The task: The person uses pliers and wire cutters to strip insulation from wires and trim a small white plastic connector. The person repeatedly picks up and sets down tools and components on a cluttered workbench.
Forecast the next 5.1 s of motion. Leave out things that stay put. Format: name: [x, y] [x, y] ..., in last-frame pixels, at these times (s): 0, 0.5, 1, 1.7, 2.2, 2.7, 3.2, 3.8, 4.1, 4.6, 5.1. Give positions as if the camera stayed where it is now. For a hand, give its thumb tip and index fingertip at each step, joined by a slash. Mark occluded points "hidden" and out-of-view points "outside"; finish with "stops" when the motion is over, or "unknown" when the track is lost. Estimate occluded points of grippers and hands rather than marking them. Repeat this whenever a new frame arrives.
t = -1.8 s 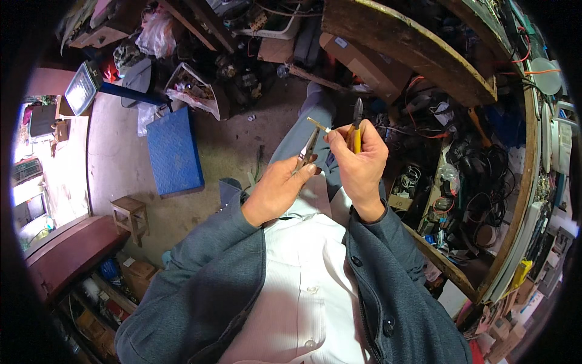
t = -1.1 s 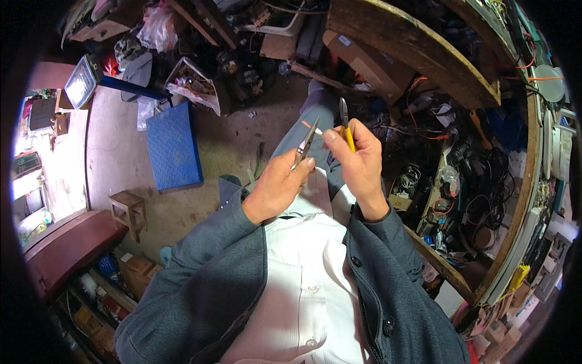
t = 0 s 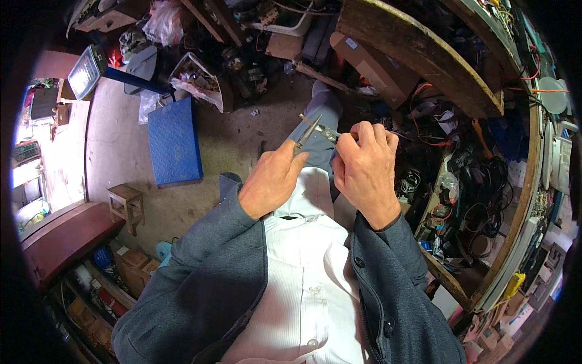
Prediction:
metal needle-nose pliers: [302, 141] [299, 145] [305, 148] [309, 151] [307, 156] [305, 153] [307, 150] stops
yellow-handled wire cutters: [338, 140] [337, 138] [342, 140] [337, 139] [341, 150] [339, 147] [340, 134] [333, 142] [332, 146] [329, 147] [325, 148]
small brass terminal strip with white insulation: [310, 122] [309, 123] [320, 128] [319, 131] [322, 133] [320, 130] [320, 124] [316, 122] [321, 124] stops
left hand: [305, 155]/[300, 155] [309, 156]/[303, 167] [304, 152]/[299, 177] [309, 157]/[305, 184] [312, 165]/[301, 192] [310, 162]/[299, 188] [306, 157]/[302, 187] [309, 149]/[312, 176] [314, 149]/[315, 177] [307, 150]/[308, 180] [304, 151]/[305, 184]
right hand: [345, 157]/[347, 150] [341, 155]/[346, 152] [345, 153]/[354, 150] [345, 150]/[351, 149] [342, 159]/[351, 157] [332, 163]/[346, 159] [331, 149]/[331, 147] [330, 151]/[339, 148] [324, 151]/[335, 151] [318, 158]/[322, 159] [317, 166]/[322, 161]

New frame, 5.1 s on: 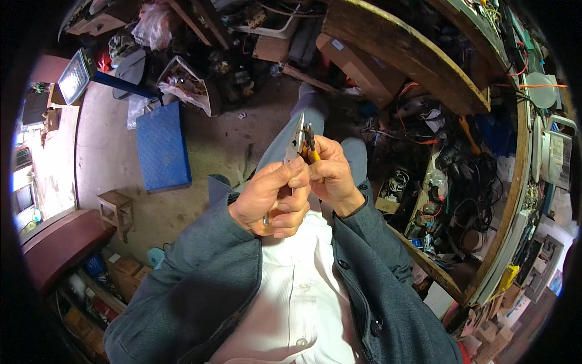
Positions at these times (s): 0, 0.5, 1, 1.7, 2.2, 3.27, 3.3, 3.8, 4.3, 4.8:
metal needle-nose pliers: [294, 147] [291, 151] [290, 153] [281, 143] [281, 144] [288, 149] [288, 149] [294, 152] [296, 159] [294, 165]
yellow-handled wire cutters: [312, 148] [320, 144] [318, 143] [317, 150] [316, 148] [318, 150] [318, 150] [326, 147] [328, 150] [332, 157]
small brass terminal strip with white insulation: [306, 128] [306, 129] [302, 132] [299, 126] [300, 128] [301, 129] [301, 129] [307, 131] [309, 139] [308, 148]
left hand: [291, 152]/[293, 185] [297, 158]/[317, 177] [300, 160]/[315, 171] [293, 155]/[295, 151] [293, 153]/[287, 154] [299, 162]/[295, 171] [300, 161]/[296, 172] [303, 164]/[299, 184] [305, 173]/[296, 190] [300, 180]/[288, 200]
right hand: [304, 167]/[309, 161] [317, 149]/[326, 149] [322, 152]/[331, 150] [308, 167]/[308, 159] [307, 163]/[305, 162] [317, 155]/[329, 157] [318, 155]/[329, 158] [324, 154]/[335, 153] [331, 162]/[336, 159] [336, 166]/[344, 163]

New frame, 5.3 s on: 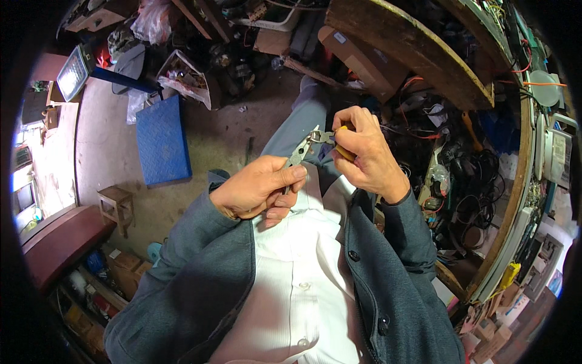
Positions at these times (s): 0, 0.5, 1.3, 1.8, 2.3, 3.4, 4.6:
metal needle-nose pliers: [297, 155] [297, 158] [293, 160] [291, 155] [288, 147] [286, 142] [294, 143]
yellow-handled wire cutters: [338, 142] [336, 143] [336, 148] [335, 145] [341, 139] [323, 145] [319, 148]
small brass terminal strip with white insulation: [314, 136] [313, 140] [307, 143] [306, 138] [304, 134] [294, 128] [307, 125]
left hand: [303, 166]/[294, 188] [301, 170]/[291, 190] [297, 171]/[287, 193] [288, 159]/[280, 185] [293, 159]/[284, 164] [289, 152]/[274, 156] [303, 154]/[294, 176]
right hand: [341, 157]/[345, 149] [345, 157]/[345, 151] [337, 156]/[349, 153] [338, 156]/[342, 149] [343, 152]/[347, 147] [328, 158]/[331, 156] [302, 156]/[318, 167]

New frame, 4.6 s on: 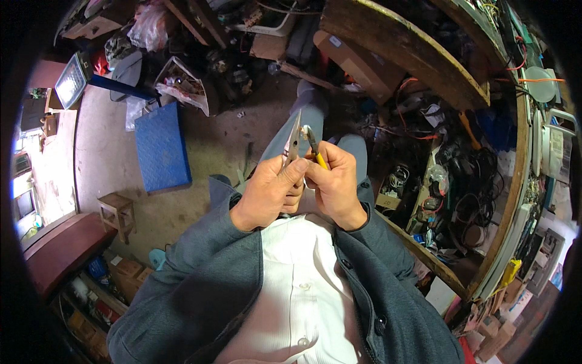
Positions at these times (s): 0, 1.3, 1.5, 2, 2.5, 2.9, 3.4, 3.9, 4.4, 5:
metal needle-nose pliers: [292, 148] [281, 134] [289, 139] [286, 147] [268, 144] [266, 139] [267, 138] [255, 139] [263, 140] [267, 139]
yellow-handled wire cutters: [316, 153] [324, 110] [328, 108] [427, 72] outside outside [504, 34] outside outside outside
small brass terminal strip with white insulation: [304, 130] [290, 121] [300, 126] [395, 58] hidden hidden hidden hidden hidden hidden
left hand: [301, 159]/[293, 181] [281, 141]/[281, 172] [292, 148]/[301, 174] [295, 155]/[309, 161] [276, 153]/[290, 156] [276, 153]/[288, 155] [277, 152]/[288, 154] [270, 154]/[279, 153] [276, 153]/[284, 153] [280, 155]/[287, 155]
right hand: [299, 161]/[316, 172] [300, 126]/[321, 127] [305, 125]/[326, 126] [403, 63]/[416, 81] outside/[470, 0] outside [490, 22]/[493, 30] outside outside outside

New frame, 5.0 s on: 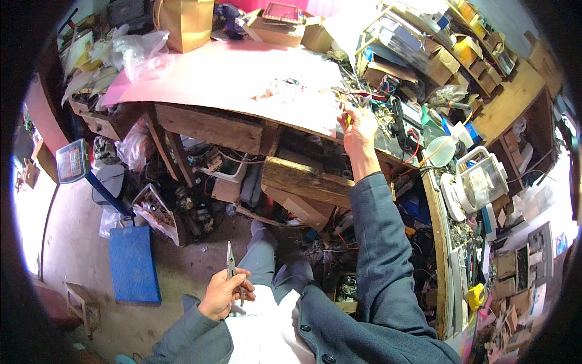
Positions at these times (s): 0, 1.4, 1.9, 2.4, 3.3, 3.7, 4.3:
yellow-handled wire cutters: [349, 116] [341, 156] [340, 157] [341, 154] [287, 213] [286, 227] [285, 232]
white plastic connector with metal contacts: [264, 94] [264, 94] [262, 93] [255, 80] [270, 216] [265, 230] [265, 236]
left hand: [241, 274]/[246, 275] [234, 85]/[228, 83] [254, 91]/[248, 92] [259, 77]/[256, 78] [265, 235]/[263, 215] [262, 241]/[267, 230] [258, 243]/[265, 234]
right hand: [347, 106]/[354, 108] [330, 160]/[341, 166] [329, 159]/[339, 165] [330, 158]/[340, 164] [267, 221]/[275, 221] [264, 236]/[272, 234] [263, 243]/[277, 244]

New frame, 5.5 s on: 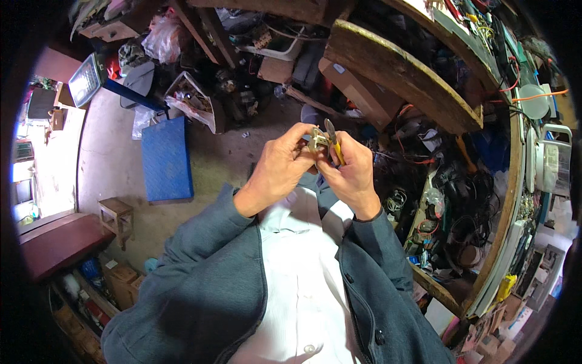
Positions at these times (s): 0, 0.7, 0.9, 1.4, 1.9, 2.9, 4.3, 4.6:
yellow-handled wire cutters: [336, 147] [326, 152] [324, 153] [328, 147] [336, 141] [310, 166] [314, 161] [321, 149]
white plastic connector with metal contacts: [316, 140] [309, 146] [308, 146] [311, 145] [310, 150] [291, 133] [298, 137] [281, 139]
left hand: [314, 152]/[320, 137] [310, 158]/[315, 139] [309, 158]/[314, 139] [304, 153]/[312, 135] [302, 156]/[312, 138] [294, 144]/[290, 122] [289, 140]/[298, 136] [274, 138]/[286, 138]
right hand: [318, 157]/[326, 146] [314, 160]/[322, 153] [314, 162]/[317, 149] [312, 160]/[318, 146] [313, 154]/[327, 151] [316, 165]/[305, 176] [322, 156]/[315, 175] [323, 149]/[325, 168]

